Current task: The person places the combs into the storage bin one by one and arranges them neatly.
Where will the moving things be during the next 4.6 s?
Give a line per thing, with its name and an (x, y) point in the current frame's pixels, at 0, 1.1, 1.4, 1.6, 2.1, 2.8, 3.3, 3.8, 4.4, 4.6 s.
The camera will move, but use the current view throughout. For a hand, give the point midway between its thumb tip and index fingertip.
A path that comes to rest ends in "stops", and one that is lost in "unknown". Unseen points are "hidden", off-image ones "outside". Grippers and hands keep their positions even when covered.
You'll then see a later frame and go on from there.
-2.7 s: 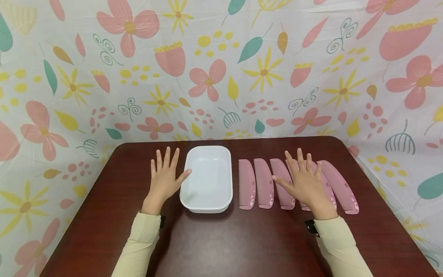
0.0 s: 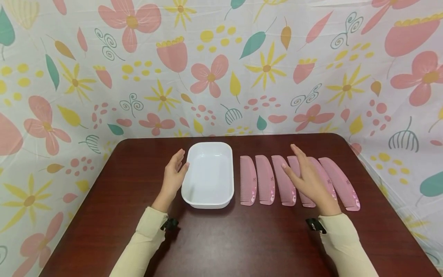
right hand: (294, 155) (278, 154) (273, 156) (269, 158) (261, 163) (258, 169) (257, 170) (257, 172) (254, 174) (253, 175)

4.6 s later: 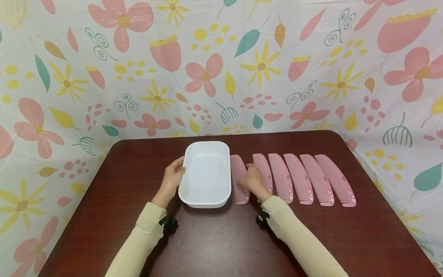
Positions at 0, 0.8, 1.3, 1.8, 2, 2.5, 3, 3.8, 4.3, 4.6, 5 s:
pink plastic comb: (239, 179) (239, 179) (244, 171) (249, 164) (248, 162) (239, 160) (226, 160) (207, 167) (200, 172) (199, 174) (197, 176)
right hand: (250, 174) (253, 171) (258, 165) (264, 158) (262, 156) (254, 154) (240, 154) (221, 160) (214, 166) stops

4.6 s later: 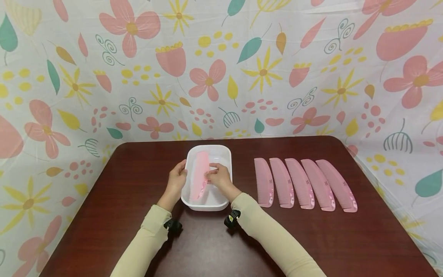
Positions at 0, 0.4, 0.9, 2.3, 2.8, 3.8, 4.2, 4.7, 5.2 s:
right hand: (214, 170) (213, 171) (212, 173) (215, 161) (229, 152) (258, 152) (266, 156) (272, 164) (273, 169)

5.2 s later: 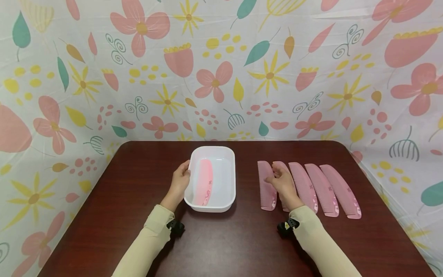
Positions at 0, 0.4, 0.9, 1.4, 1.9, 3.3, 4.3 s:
pink plastic comb: (267, 185) (266, 186) (265, 186) (264, 186) (264, 186) (258, 179) (253, 170)
right hand: (276, 172) (275, 174) (273, 177) (273, 176) (272, 178) (273, 170) (269, 161)

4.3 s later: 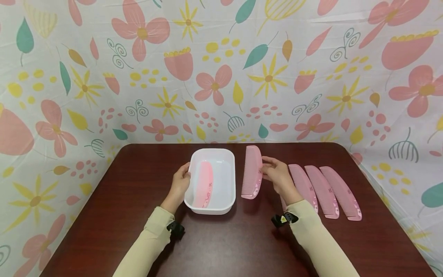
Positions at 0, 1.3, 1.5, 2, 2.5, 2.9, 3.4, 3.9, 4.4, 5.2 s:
pink plastic comb: (253, 172) (227, 166) (223, 166) (214, 170) (209, 173) (207, 176) (204, 180) (205, 182) stops
right hand: (268, 162) (241, 157) (237, 157) (229, 160) (224, 163) (222, 166) (218, 171) (219, 174) (219, 176) (219, 169)

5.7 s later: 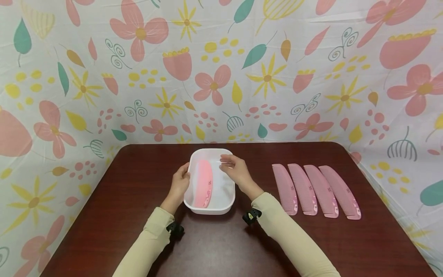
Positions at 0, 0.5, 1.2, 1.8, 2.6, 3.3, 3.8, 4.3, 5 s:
right hand: (227, 161) (242, 158) (267, 158) (287, 165) (298, 175) (296, 179) (291, 181) stops

